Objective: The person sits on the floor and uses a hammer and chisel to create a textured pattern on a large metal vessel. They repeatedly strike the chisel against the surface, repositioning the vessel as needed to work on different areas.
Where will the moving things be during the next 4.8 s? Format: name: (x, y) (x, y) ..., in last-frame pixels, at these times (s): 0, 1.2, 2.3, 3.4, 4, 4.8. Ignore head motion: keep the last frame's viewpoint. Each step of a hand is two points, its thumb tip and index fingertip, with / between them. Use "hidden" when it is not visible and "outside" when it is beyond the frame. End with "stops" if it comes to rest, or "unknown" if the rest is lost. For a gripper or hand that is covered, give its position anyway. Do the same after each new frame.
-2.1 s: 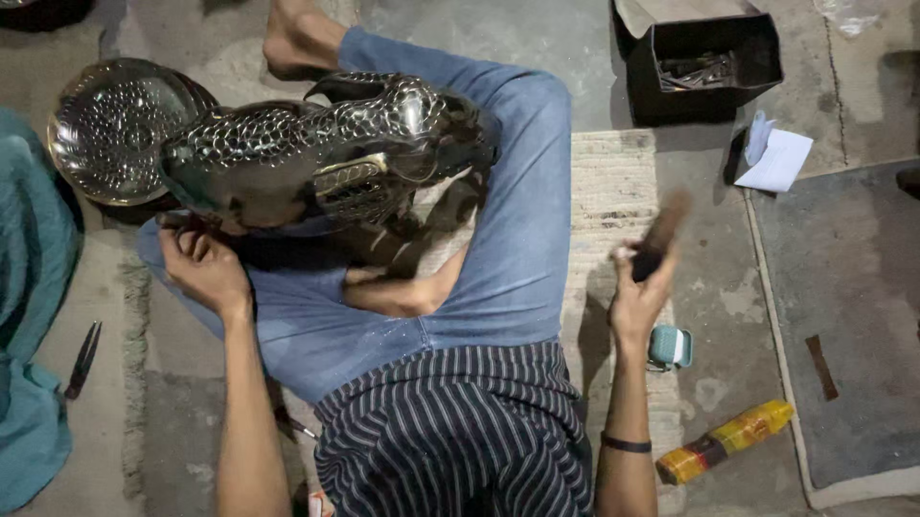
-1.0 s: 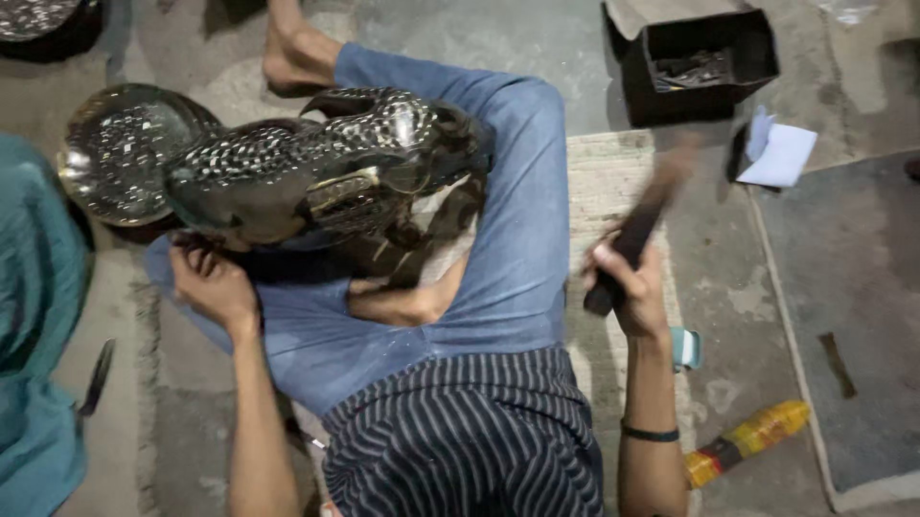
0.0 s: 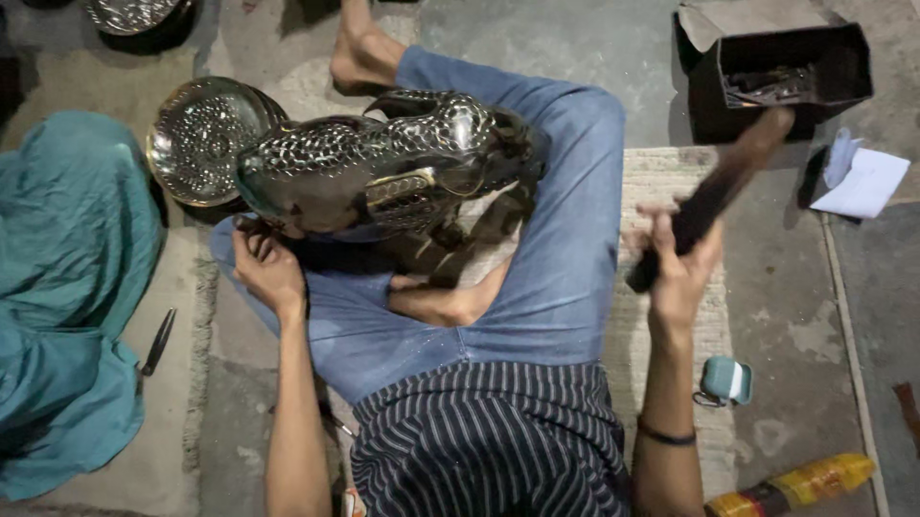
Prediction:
flat wooden hammer stick: (710, 200) (545, 100) (543, 133) (591, 60) (380, 126) (381, 152)
metal chisel: (254, 225) (130, 122) (147, 112) (372, 171) hidden hidden
large dark patterned metal vessel: (391, 169) (370, 164) (370, 166) (399, 134) stops
left hand: (263, 217)/(252, 201) (129, 81)/(97, 83) (148, 69)/(108, 64) (393, 171)/(372, 158) (400, 185)/(396, 166) (412, 203)/(415, 177)
right hand: (659, 203)/(682, 187) (507, 136)/(524, 106) (516, 181)/(528, 151) (542, 95)/(565, 51) (494, 60)/(446, 20) (474, 90)/(433, 57)

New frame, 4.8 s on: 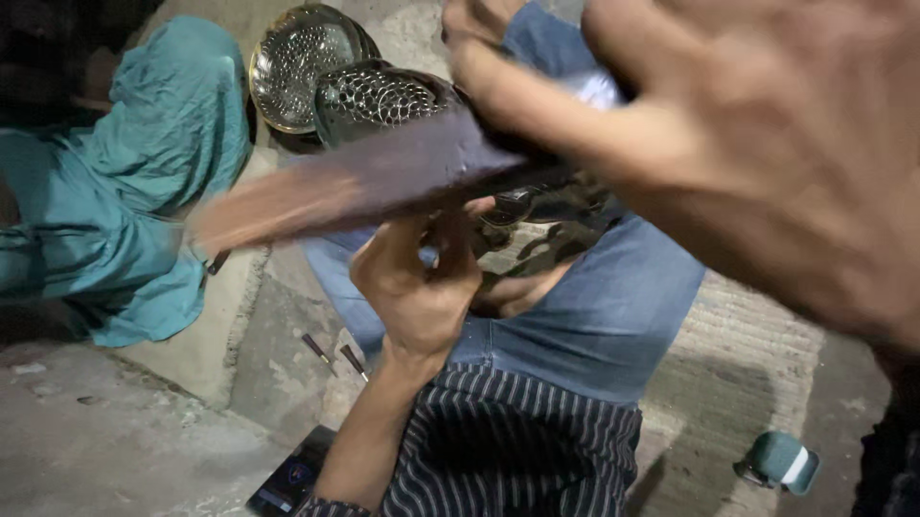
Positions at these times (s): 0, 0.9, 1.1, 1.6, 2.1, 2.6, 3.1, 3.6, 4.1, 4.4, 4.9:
flat wooden hammer stick: (410, 169) (582, 47) (620, 41) (543, 62) (684, 67) (738, 53) (623, 55) (638, 72) (709, 172) (714, 156) (685, 232)
metal chisel: hidden (459, 167) (466, 138) (486, 147) (464, 167) (460, 156) (476, 148) (516, 136) (574, 148) (585, 175) (590, 197)
left hand: (450, 221)/(458, 195) (460, 195)/(457, 148) (458, 183)/(456, 133) (478, 182)/(485, 124) (451, 206)/(462, 147) (462, 182)/(466, 144) (464, 182)/(469, 129) (489, 175)/(506, 118) (545, 184)/(577, 126) (542, 196)/(590, 152) (539, 210)/(582, 186)
right hand: (558, 110)/(509, 54) (618, 81)/(602, 39) (653, 65)/(621, 34) (644, 88)/(634, 31) (627, 89)/(617, 61) (659, 86)/(653, 50) (665, 83)/(659, 40) (662, 120)/(682, 54) (679, 213)/(712, 149) (647, 230)/(697, 181) (614, 258)/(680, 227)

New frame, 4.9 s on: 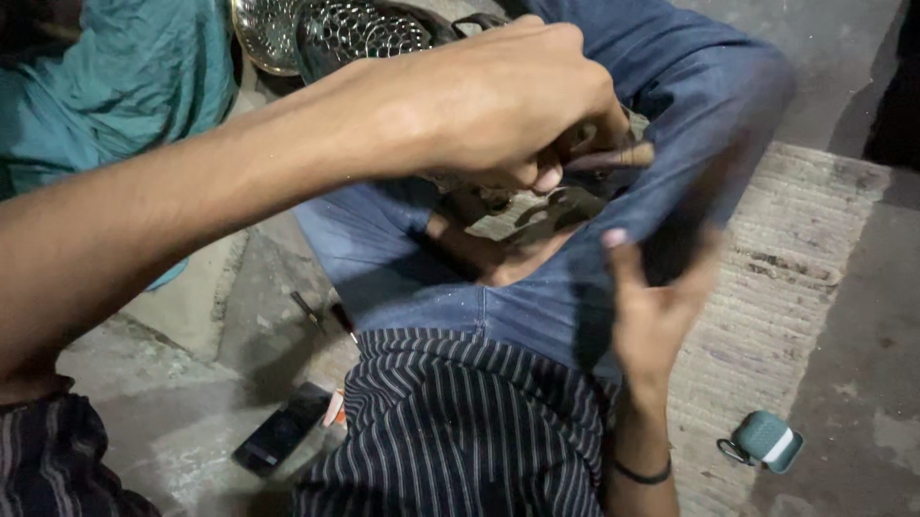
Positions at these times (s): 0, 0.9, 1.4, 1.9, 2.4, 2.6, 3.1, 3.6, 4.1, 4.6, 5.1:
flat wooden hammer stick: (704, 208) (734, 225) (783, 121) (786, 87) (789, 40) (797, 47) (604, 26) (620, 55) (698, 95) (808, 163) (700, 204)
metal chisel: (601, 159) (652, 76) (525, 119) (560, 121) (532, 131) (489, 155) (470, 153) (478, 147) (539, 135) (601, 139) (610, 176)
left hand: (538, 172)/(592, 145) (565, 134)/(607, 85) (509, 163)/(526, 94) (542, 194)/(547, 113) (529, 194)/(508, 130) (479, 189)/(477, 143) (465, 169)/(463, 133) (467, 176)/(477, 125) (513, 167)/(534, 124) (553, 173)/(594, 125) (558, 192)/(578, 174)
right hand: (619, 234)/(698, 203) (616, 255)/(686, 238) (707, 180)/(788, 120) (713, 147)/(773, 54) (688, 97)/(696, 5) (692, 84)/outside (688, 60)/(676, 1) (712, 73)/(722, 32) (739, 113)/(746, 85) (718, 189)/(781, 121) (669, 237)/(747, 161)

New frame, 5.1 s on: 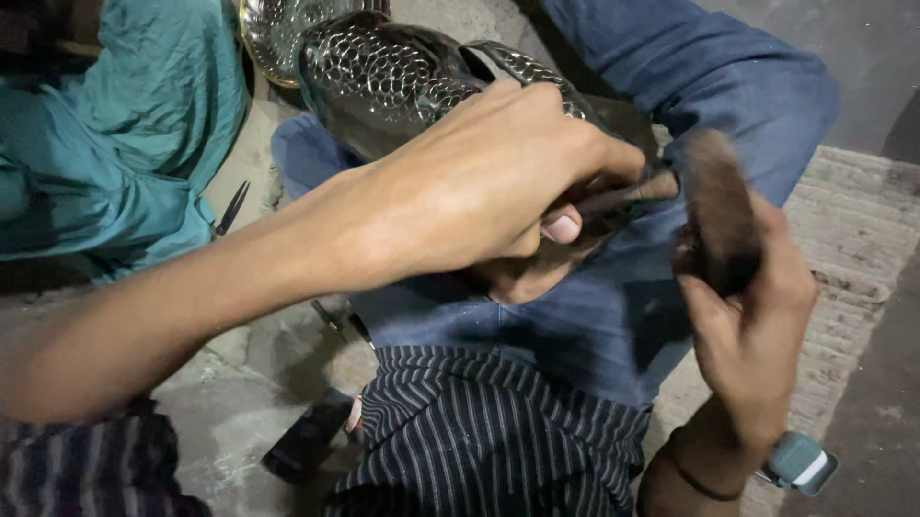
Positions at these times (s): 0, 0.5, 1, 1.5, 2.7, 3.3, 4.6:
flat wooden hammer stick: (722, 215) (786, 284) (805, 310) (869, 426) (805, 423) (803, 413) (807, 405)
metal chisel: (621, 198) (621, 237) (688, 154) (523, 369) (641, 412) hidden (641, 421)
left hand: (567, 215)/(587, 195) (577, 226)/(619, 217) (595, 216)/(662, 177) (547, 392)/(571, 366) (596, 378)/(682, 353) (600, 398)/(687, 384) (591, 384)/(692, 388)
right hand: (689, 249)/(773, 171) (634, 280)/(724, 237) (739, 335)/(750, 281) outside (882, 486)/(842, 336) (888, 466)/(838, 311) (888, 457)/(834, 311)

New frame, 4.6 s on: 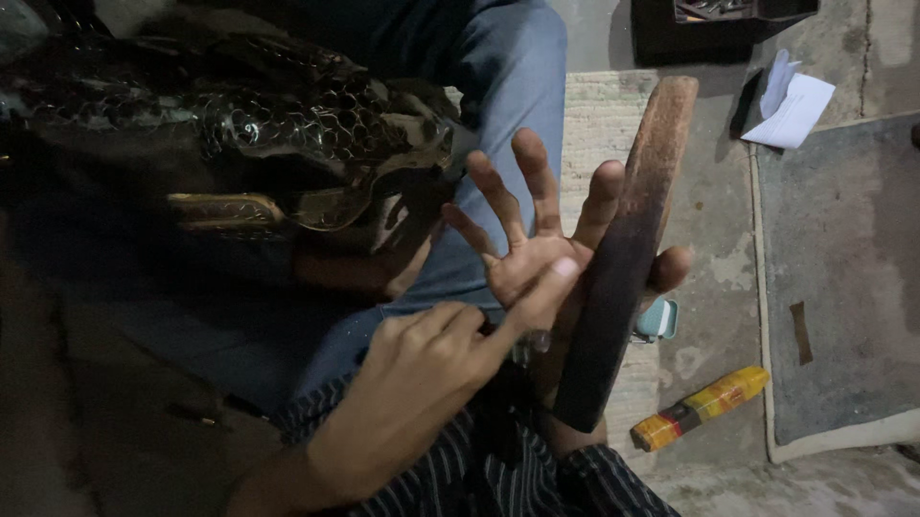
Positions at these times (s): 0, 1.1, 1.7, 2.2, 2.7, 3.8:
flat wooden hammer stick: (627, 256) (615, 245) (615, 244) (607, 243) stops
metal chisel: (529, 342) (519, 320) (503, 308) (518, 312) (501, 302) (500, 300)
left hand: (479, 334)/(552, 291) (483, 316)/(527, 250) (475, 303)/(529, 240) (483, 304)/(539, 240) (487, 295)/(530, 227) (468, 298)/(532, 240)
right hand: (688, 267)/(609, 171) (676, 247)/(597, 162) (673, 244)/(593, 163) (665, 239)/(579, 167) stops

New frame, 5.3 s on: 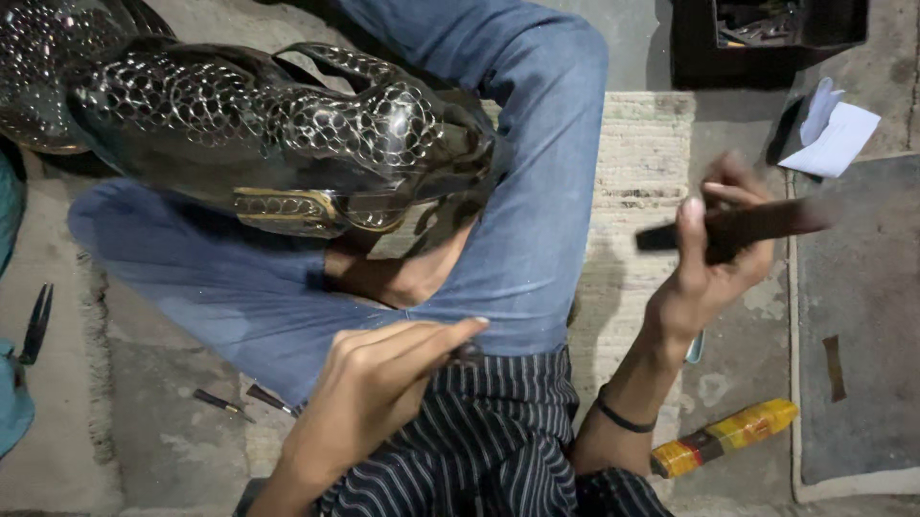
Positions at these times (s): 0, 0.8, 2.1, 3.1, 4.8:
flat wooden hammer stick: (740, 225) (707, 173) (695, 45) outside outside
metal chisel: (460, 352) (489, 341) (373, 323) (220, 138) (222, 223)
left hand: (432, 361)/(477, 314) (478, 340)/(499, 311) (396, 311)/(383, 287) (283, 157)/(228, 126) (262, 211)/(215, 196)
right hand: (691, 208)/(719, 196) (627, 222)/(629, 210) (601, 103)/(611, 85) (545, 22)/outside unknown

